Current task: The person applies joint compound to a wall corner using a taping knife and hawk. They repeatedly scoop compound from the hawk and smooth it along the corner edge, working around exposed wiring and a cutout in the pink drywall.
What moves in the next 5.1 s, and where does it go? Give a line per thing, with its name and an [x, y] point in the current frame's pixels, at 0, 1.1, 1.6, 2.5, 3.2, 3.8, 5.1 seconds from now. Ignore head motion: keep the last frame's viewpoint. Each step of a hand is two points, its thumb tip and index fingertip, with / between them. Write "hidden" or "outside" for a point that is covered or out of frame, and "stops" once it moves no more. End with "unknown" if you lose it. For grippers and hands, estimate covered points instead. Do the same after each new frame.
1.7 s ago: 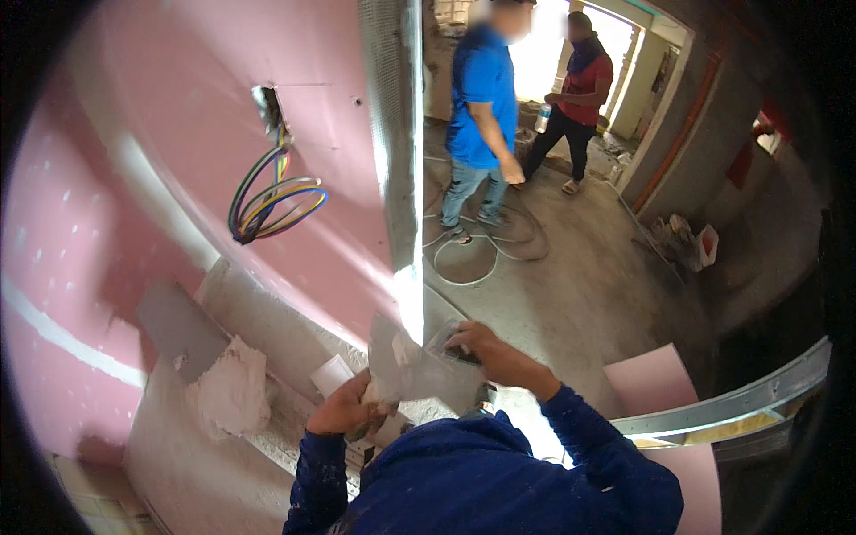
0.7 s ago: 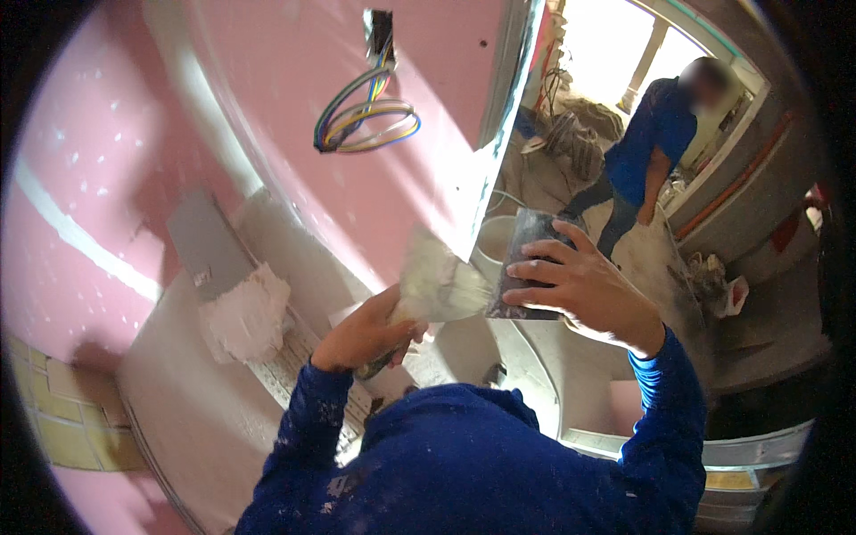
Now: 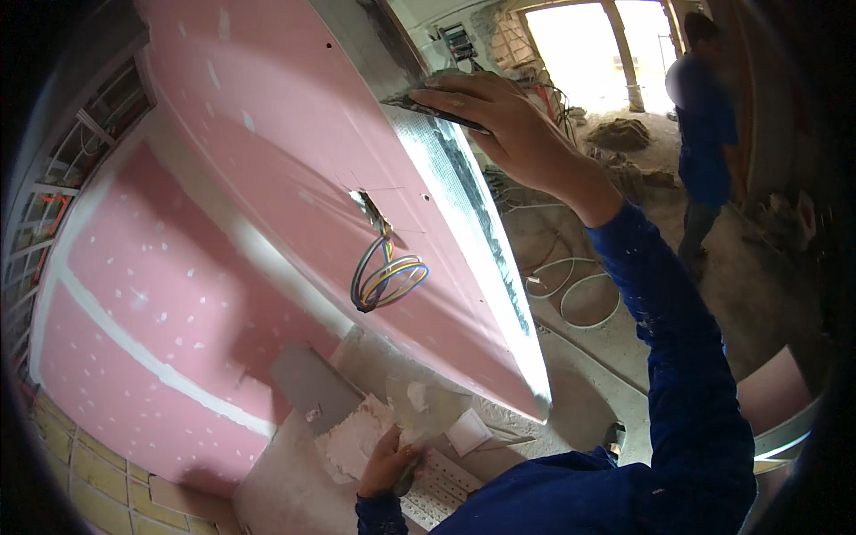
wide putty knife with handle: [419, 420] [423, 430] [432, 428] [441, 409] [427, 388] [402, 417] [400, 434]
dark rectangular metal scraper: [436, 107] [431, 107] [469, 187] [525, 276] [536, 314] [430, 115] [487, 204]
left hand: [418, 443]/[422, 427] [426, 449]/[425, 433] [431, 445]/[432, 428] [446, 429]/[442, 411] [436, 417]/[430, 396] [408, 439]/[403, 421] [407, 452]/[405, 439]
right hand: [473, 118]/[417, 94] [456, 129]/[411, 103] [489, 224]/[448, 197] [536, 305]/[500, 279] [555, 351]/[512, 347] [459, 132]/[410, 106] [502, 229]/[457, 206]

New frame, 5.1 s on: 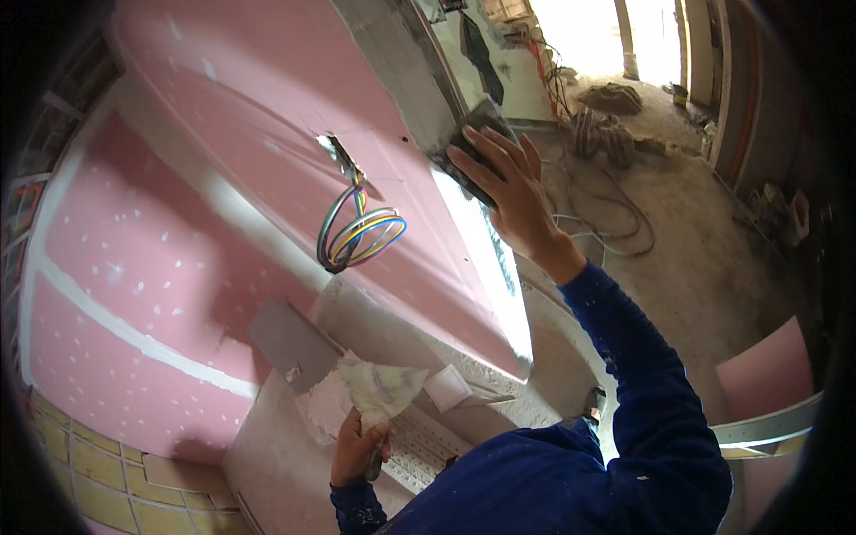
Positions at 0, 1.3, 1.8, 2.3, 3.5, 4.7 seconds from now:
wide putty knife with handle: [379, 404] [388, 389] [392, 388] [387, 401] [413, 392] [463, 356]
dark rectangular metal scraper: [476, 151] [469, 132] [461, 138] [478, 144] [513, 274] [546, 280]
left hand: [387, 424]/[384, 409] [393, 413]/[391, 398] [400, 413]/[396, 398] [393, 423]/[391, 409] [409, 422]/[412, 380] [458, 391]/[465, 356]
right hand: [492, 180]/[442, 151] [493, 166]/[446, 134] [480, 176]/[434, 146] [490, 172]/[449, 138] [529, 311]/[482, 284] [569, 293]/[556, 260]

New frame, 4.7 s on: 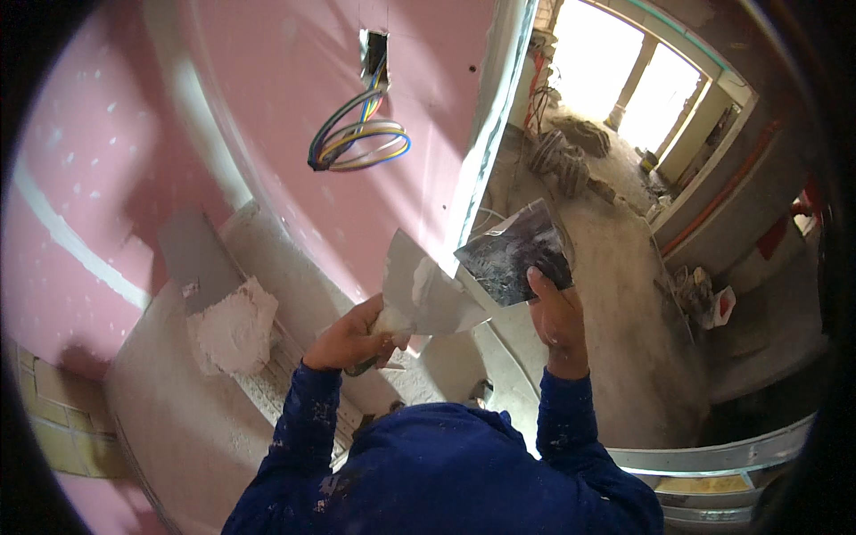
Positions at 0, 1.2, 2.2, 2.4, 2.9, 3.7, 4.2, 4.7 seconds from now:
wide putty knife with handle: [412, 302] [290, 329] [262, 357] [262, 359] [271, 360] [379, 310] [385, 303] [376, 304]
dark rectangular metal scraper: [516, 253] [386, 5] [404, 26] [399, 53] [391, 93] [491, 323] [507, 295] [476, 320]
left hand: [403, 337]/[410, 304] [295, 358]/[293, 333] [267, 382]/[263, 357] [268, 384]/[264, 359] [276, 386]/[272, 364] [364, 343]/[371, 311] [381, 338]/[376, 305] [379, 339]/[367, 312]
right hand: [538, 270]/[530, 239] [361, 34]/[329, 29] [382, 39]/[351, 26] [380, 65]/[348, 53] [378, 112]/[336, 101] [473, 307]/[471, 330] [528, 291]/[509, 278] [488, 302]/[476, 306]

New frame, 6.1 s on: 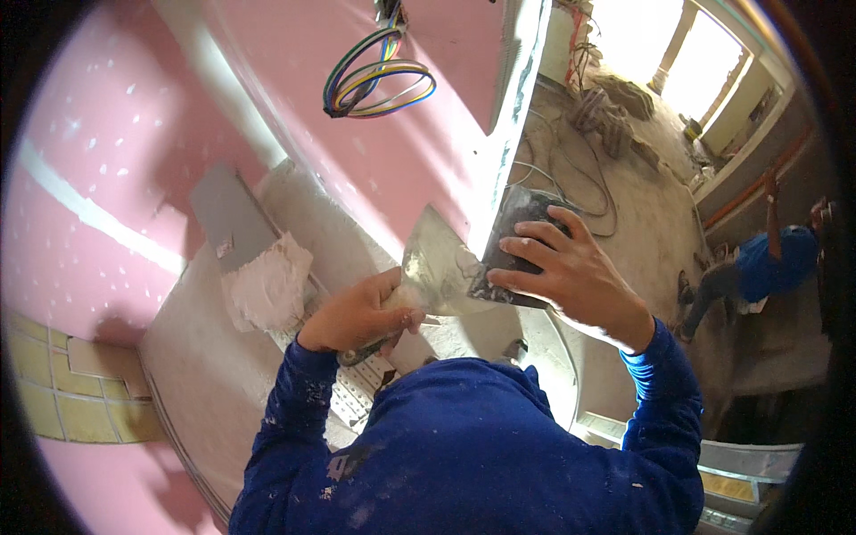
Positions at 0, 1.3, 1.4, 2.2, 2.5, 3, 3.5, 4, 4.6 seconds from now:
wide putty knife with handle: [425, 281] [326, 308] [326, 306] [330, 300] [326, 303] [332, 298] [331, 297] [334, 302] [402, 258]
dark rectangular metal scraper: [523, 247] [517, 140] [524, 137] [506, 47] [532, 91] [525, 125] [531, 120] [516, 107] [499, 225]
left hand: [422, 309]/[422, 288] [313, 331]/[322, 317] [315, 330]/[323, 315] [321, 323]/[329, 308] [320, 323]/[328, 309] [323, 319]/[331, 306] [324, 316]/[331, 303] [328, 323]/[336, 310] [397, 291]/[394, 278]
right hand: [534, 279]/[497, 279] [506, 165]/[495, 121] [510, 162]/[505, 120] [509, 94]/[491, 49] [521, 119]/[511, 75] [519, 151]/[508, 112] [515, 140]/[519, 103] [507, 132]/[498, 98] [501, 262]/[467, 245]

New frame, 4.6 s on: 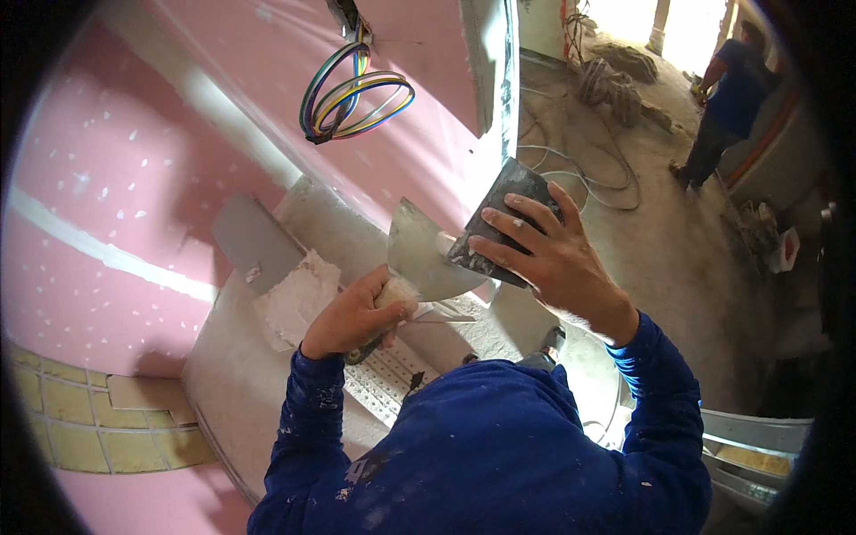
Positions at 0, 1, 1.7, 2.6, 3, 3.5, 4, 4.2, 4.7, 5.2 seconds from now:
wide putty knife with handle: [415, 270] [349, 321] [374, 313] [370, 311] [395, 306] [484, 303] [509, 306] [507, 303] [401, 320] [370, 311]
dark rectangular metal scraper: [508, 223] [507, 90] [514, 135] [498, 97] [515, 195] [539, 291] [581, 291] [574, 306] [529, 240] [564, 124]
left hand: [413, 304]/[410, 290] [347, 346]/[348, 340] [374, 338]/[375, 328] [370, 337]/[371, 328] [396, 331]/[395, 321] [479, 335]/[475, 306] [505, 338]/[500, 311] [505, 338]/[500, 315] [399, 354]/[400, 330] [363, 335]/[367, 316]
right hand: [517, 261]/[477, 249] [507, 122]/[480, 88] [499, 167]/[495, 134] [501, 130]/[468, 98] [515, 215]/[497, 189] [554, 312]/[532, 289] [554, 274]/[540, 287] [534, 288]/[515, 297] [551, 227]/[534, 210] [560, 150]/[532, 136]

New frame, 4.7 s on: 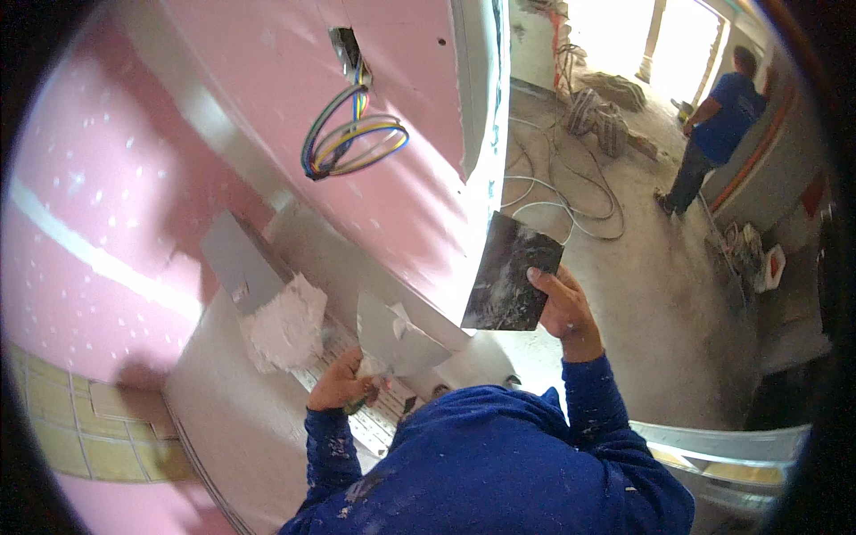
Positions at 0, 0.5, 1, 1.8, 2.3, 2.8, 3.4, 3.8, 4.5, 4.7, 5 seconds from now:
wide putty knife with handle: [388, 348] [358, 338] [317, 352] [319, 360] [306, 378] [302, 439] [300, 446] [294, 445] [293, 445] [303, 433] [290, 400]
dark rectangular metal scraper: [511, 274] [545, 171] [393, 66] [415, 138] [419, 177] [412, 216] [444, 217] [455, 221] [447, 289] [469, 302] [536, 321]
left hand: [385, 380]/[386, 357] [350, 360]/[354, 343] [315, 377]/[321, 356] [316, 388]/[321, 365] [309, 399]/[312, 383] [311, 447]/[302, 434] [318, 447]/[311, 435] [320, 446]/[314, 436] [325, 434]/[320, 424] [324, 428]/[319, 419] [312, 419]/[309, 408]
right hand: [533, 262]/[517, 245] [541, 196]/[516, 181] [373, 76]/[332, 92] [409, 158]/[371, 160] [416, 199]/[393, 195] [409, 243]/[385, 238] [444, 239]/[413, 231] [452, 243]/[425, 241] [456, 299]/[442, 298] [476, 316]/[481, 305] [537, 315]/[524, 307]

